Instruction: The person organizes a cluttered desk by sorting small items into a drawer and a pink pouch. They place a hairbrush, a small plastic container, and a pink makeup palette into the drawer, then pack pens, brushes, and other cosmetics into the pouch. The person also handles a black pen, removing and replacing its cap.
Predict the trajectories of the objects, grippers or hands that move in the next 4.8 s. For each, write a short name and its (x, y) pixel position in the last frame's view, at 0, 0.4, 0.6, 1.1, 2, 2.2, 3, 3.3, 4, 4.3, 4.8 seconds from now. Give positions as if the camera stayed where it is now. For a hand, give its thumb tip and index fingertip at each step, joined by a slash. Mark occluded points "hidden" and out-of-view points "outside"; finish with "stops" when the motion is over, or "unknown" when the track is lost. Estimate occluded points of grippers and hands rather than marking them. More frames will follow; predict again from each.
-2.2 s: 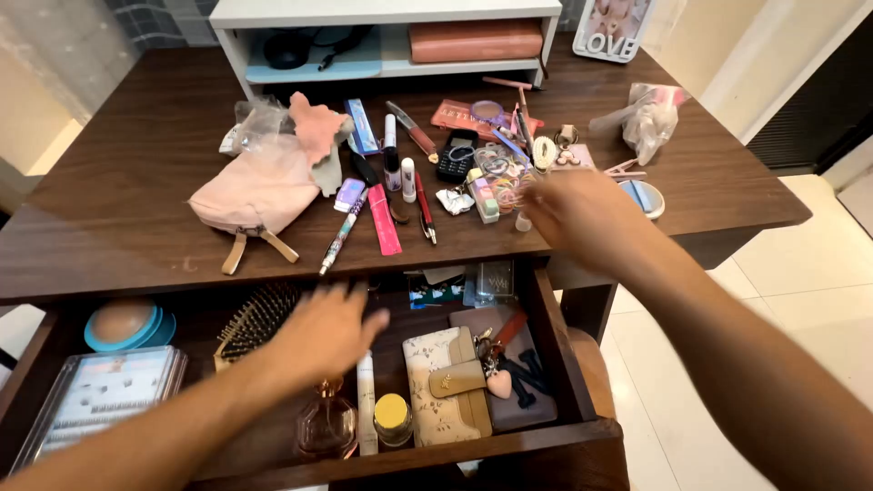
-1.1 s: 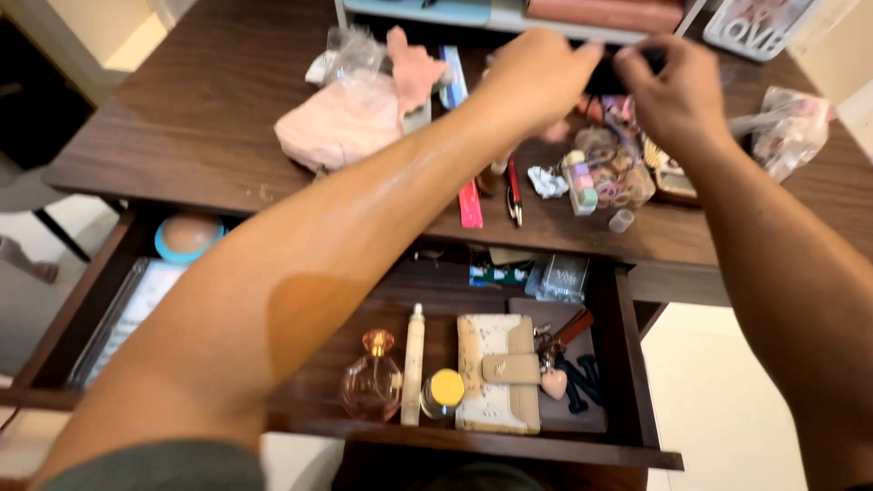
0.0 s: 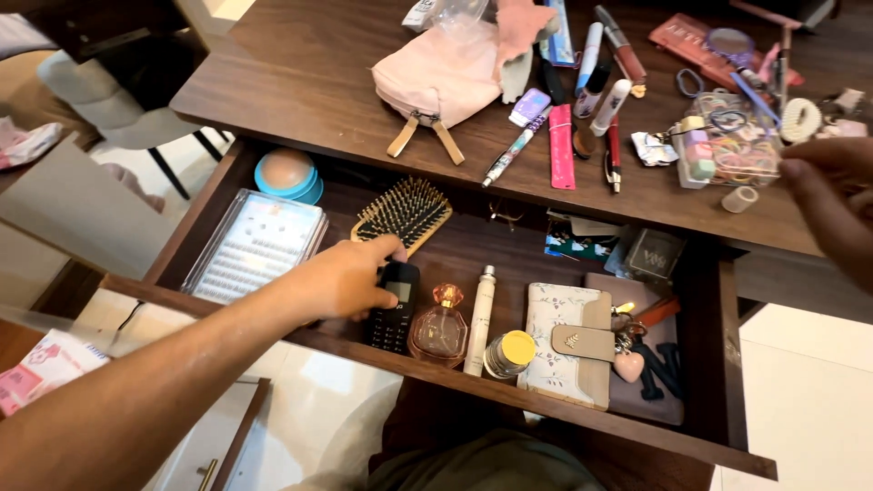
black keypad phone: (394, 307) (403, 305) (404, 303) (598, 303) (681, 379) stops
clear box of colorful hair ties: (737, 140) (737, 140) (737, 140) (737, 140) (759, 135) (765, 117) (739, 31) outside (263, 119) (243, 211) (322, 270)
wooden paddle hairbrush: (396, 225) (396, 225) (396, 225) (396, 225) (396, 225) (396, 225) (396, 225) (396, 225) (396, 225) (366, 259) (408, 205)
pink tweezers: hidden hidden hidden hidden (810, 48) (810, 48) (758, 70) (755, 72) (749, 76) stops
left hand: (386, 305)/(396, 272) (404, 310)/(386, 274) (404, 318)/(390, 272) (640, 323)/(654, 263) (743, 125)/(719, 108) (744, 81)/(745, 89) outside outside (223, 109)/(252, 58) (224, 197)/(263, 158) (312, 254)/(352, 228)
right hand: (793, 164)/(785, 155) (858, 180)/(856, 169) (816, 214)/(816, 198) outside (784, 179)/(796, 161) (792, 162)/(798, 148) (797, 70)/(792, 53) (774, 18)/outside (487, 251)/(475, 243) (377, 265)/(344, 247) (419, 256)/(366, 221)

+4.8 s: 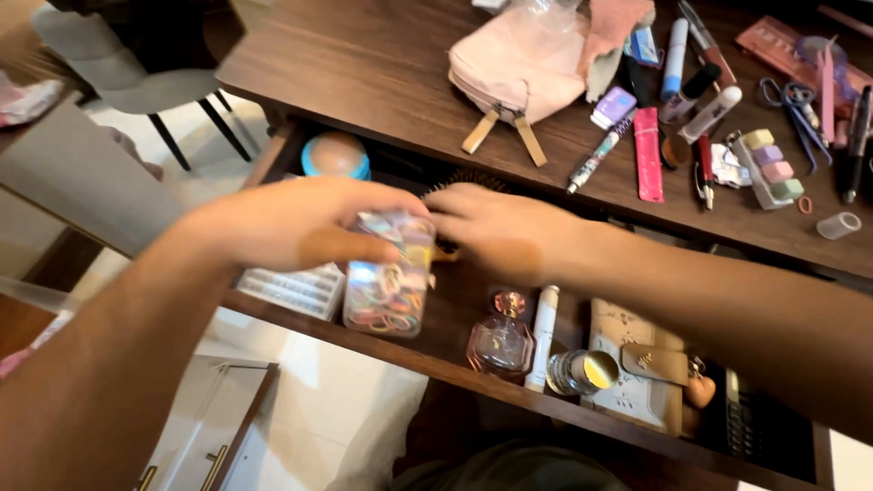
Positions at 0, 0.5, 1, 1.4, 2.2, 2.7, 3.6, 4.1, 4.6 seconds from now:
clear box of colorful hair ties: (389, 273) (457, 260) (544, 249) (620, 249) (604, 252) (730, 282) (723, 278) (714, 279) (705, 280)
wooden paddle hairbrush: (457, 205) (477, 217) stops
small clear plastic packets: (713, 272) (713, 272) (713, 272) (713, 272) (801, 335) outside (788, 380) (767, 295) (647, 260)
left hand: (385, 257)/(422, 230) (461, 248)/(491, 214) (524, 248)/(545, 176) (604, 233)/(594, 218) (601, 232)/(573, 221) (743, 288)/(724, 276) (719, 287)/(717, 275) (824, 339)/(808, 295) (656, 276)/(681, 254)
right hand: (477, 261)/(426, 221) (697, 341)/(662, 310) (780, 374)/(731, 342) (810, 383)/(789, 354) (716, 277)/(711, 281) outside (823, 416)/(816, 392) (801, 306)/(808, 265) (769, 367)/(762, 353)

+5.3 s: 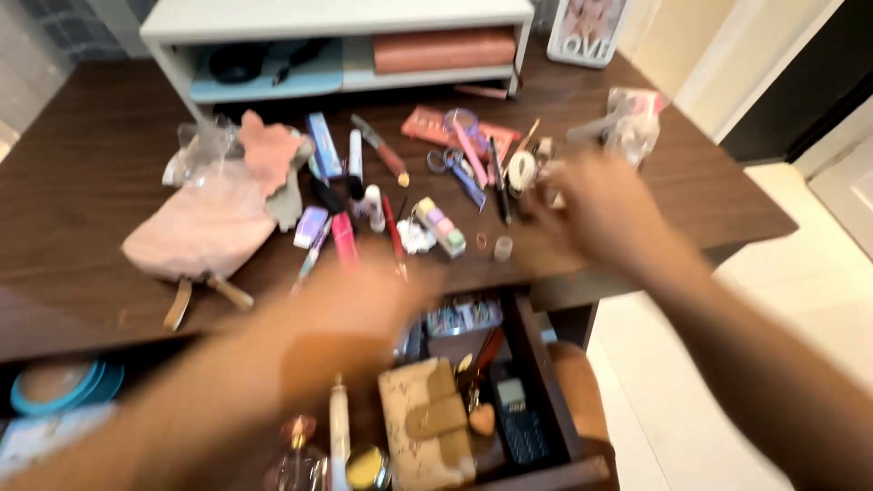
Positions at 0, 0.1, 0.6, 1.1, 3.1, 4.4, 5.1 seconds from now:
wooden paddle hairbrush: (209, 374) (209, 374) (209, 374) (209, 374) (209, 374) (168, 402) outside
pink makeup palette: (460, 132) (460, 132) (445, 117) (463, 129) (532, 114) (289, 379) (231, 421)
small purple hand mirror: (461, 121) (461, 121) (461, 121) (460, 112) (409, 189) stops
left hand: (401, 317)/(420, 298) (400, 188)/(427, 190) (417, 166)/(428, 158) (406, 159)/(449, 119) (418, 105)/(416, 103) outside/(134, 438) outside
right hand: (535, 200)/(540, 198) (505, 160)/(515, 162) (471, 139)/(472, 139) (486, 155)/(485, 123) (567, 121)/(548, 99) (335, 376)/(320, 357) (239, 433)/(227, 410)

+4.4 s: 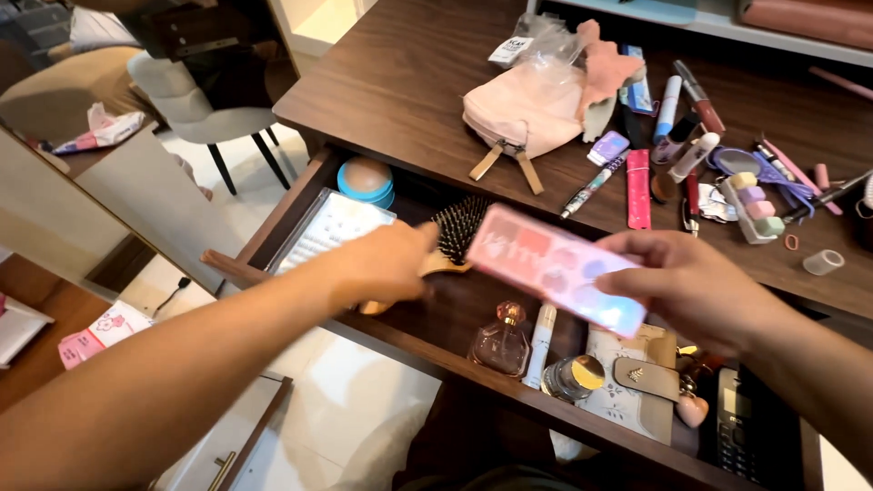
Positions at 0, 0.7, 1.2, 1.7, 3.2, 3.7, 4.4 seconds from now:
wooden paddle hairbrush: (450, 239) (359, 220) (298, 211) (423, 242) (507, 243) stops
pink makeup palette: (557, 270) (512, 276) (421, 268) stops
pink zipper pouch: (525, 109) (525, 109) (525, 109) (525, 109) (519, 74) (470, 83) (470, 91)
pink and grey cloth: (606, 72) (606, 72) (606, 72) (606, 72) (606, 72) (606, 72) outside
clear plastic bag with QR label: (539, 44) (539, 44) (539, 44) (539, 44) outside (581, 30) (643, 23)
left hand: (422, 294)/(419, 252) (259, 263)/(310, 223) (195, 297)/(244, 236) (370, 289)/(387, 254) (496, 29)/(496, 37) (436, 36)/(436, 42) outside
right hand: (613, 288)/(590, 267) (535, 286)/(507, 266) (431, 295)/(428, 274) (515, 308)/(526, 300) (816, 217)/(811, 215) (841, 176)/(835, 170) outside

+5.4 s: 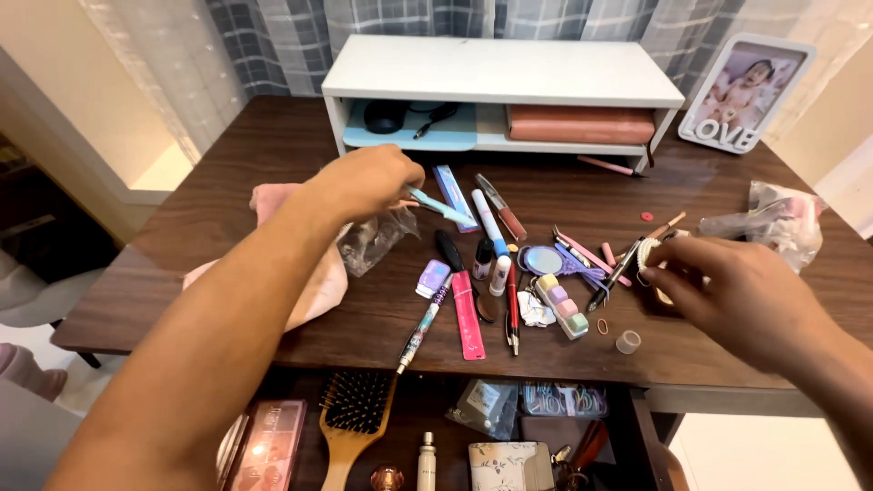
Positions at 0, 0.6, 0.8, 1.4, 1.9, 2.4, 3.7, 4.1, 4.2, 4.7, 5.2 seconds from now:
pink zipper pouch: (307, 286) (307, 286) (307, 286) (307, 286) (307, 286) (307, 286) (255, 337) (388, 366) (444, 343) (339, 379) (296, 315)
light blue folding razor: (439, 207) (488, 140) (481, 123) (431, 190) (435, 194) (403, 173) (122, 268) (412, 166) (365, 161) (270, 162) (192, 253)
small pink-handled scissors: (406, 203) (406, 203) (420, 206) (439, 210) (432, 207) (456, 196) hidden (451, 154) (416, 155) (336, 138) (268, 178)
left hand: (402, 205)/(403, 193) (477, 153)/(473, 151) (470, 90)/(478, 105) (416, 214)/(419, 208) (416, 216)/(419, 210) (430, 209)/(419, 196) (193, 280)/(203, 270) (421, 212)/(411, 215) (389, 211)/(372, 206) (344, 188)/(337, 207) (245, 268)/(232, 276)
right hand: (657, 280)/(657, 271) (515, 176)/(510, 169) (481, 115)/(498, 115) (623, 223)/(614, 216) (483, 200)/(480, 200) (478, 196)/(471, 178) (343, 293)/(334, 282) (443, 227)/(436, 239) (482, 246)/(463, 226) (401, 276)/(384, 227) (333, 185)/(337, 208)

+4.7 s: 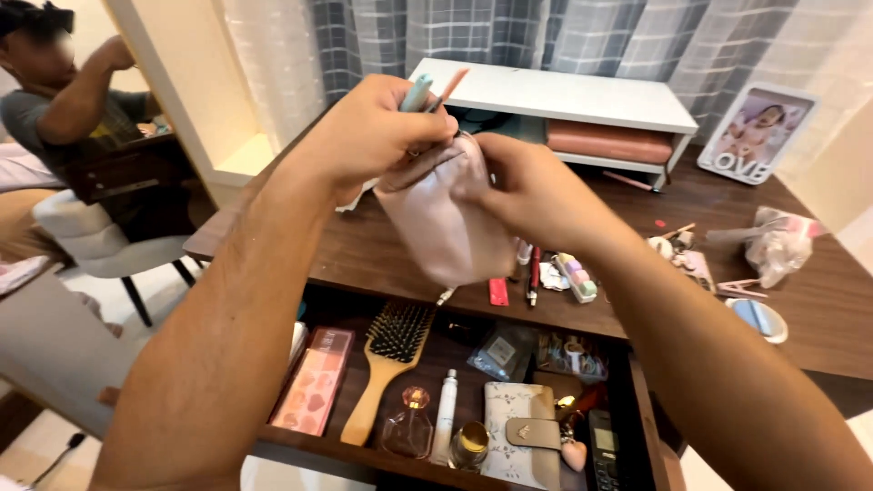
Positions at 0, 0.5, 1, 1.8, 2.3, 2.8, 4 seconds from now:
pink zipper pouch: (447, 215) (402, 222) (384, 211) (386, 232) stops
light blue folding razor: (416, 94) (311, 186) (322, 170) hidden hidden hidden (391, 233)
small pink-handled scissors: (447, 90) (375, 131) (333, 154) (376, 248) hidden hidden (386, 258)
patterned pen: (446, 295) (446, 295) (446, 295) (446, 295) (446, 295) (427, 212) hidden
white lip balm tube: (529, 246) (529, 246) (529, 246) (529, 246) (529, 246) (529, 246) (600, 187)
small purple packet: (469, 242) (469, 242) (469, 242) (469, 242) (469, 242) (469, 242) (452, 220)
left hand: (443, 128)/(437, 140) (334, 208)/(324, 212) (351, 193)/(336, 200) (389, 216)/(388, 210) (460, 218)/(471, 223) (430, 206)/(436, 191) (491, 236)/(488, 239)
right hand: (468, 198)/(457, 168) (417, 143)/(415, 163) (413, 152)/(410, 158) (414, 194)/(419, 178) (578, 174)/(576, 161) (546, 245)/(538, 218) (600, 185)/(595, 159)

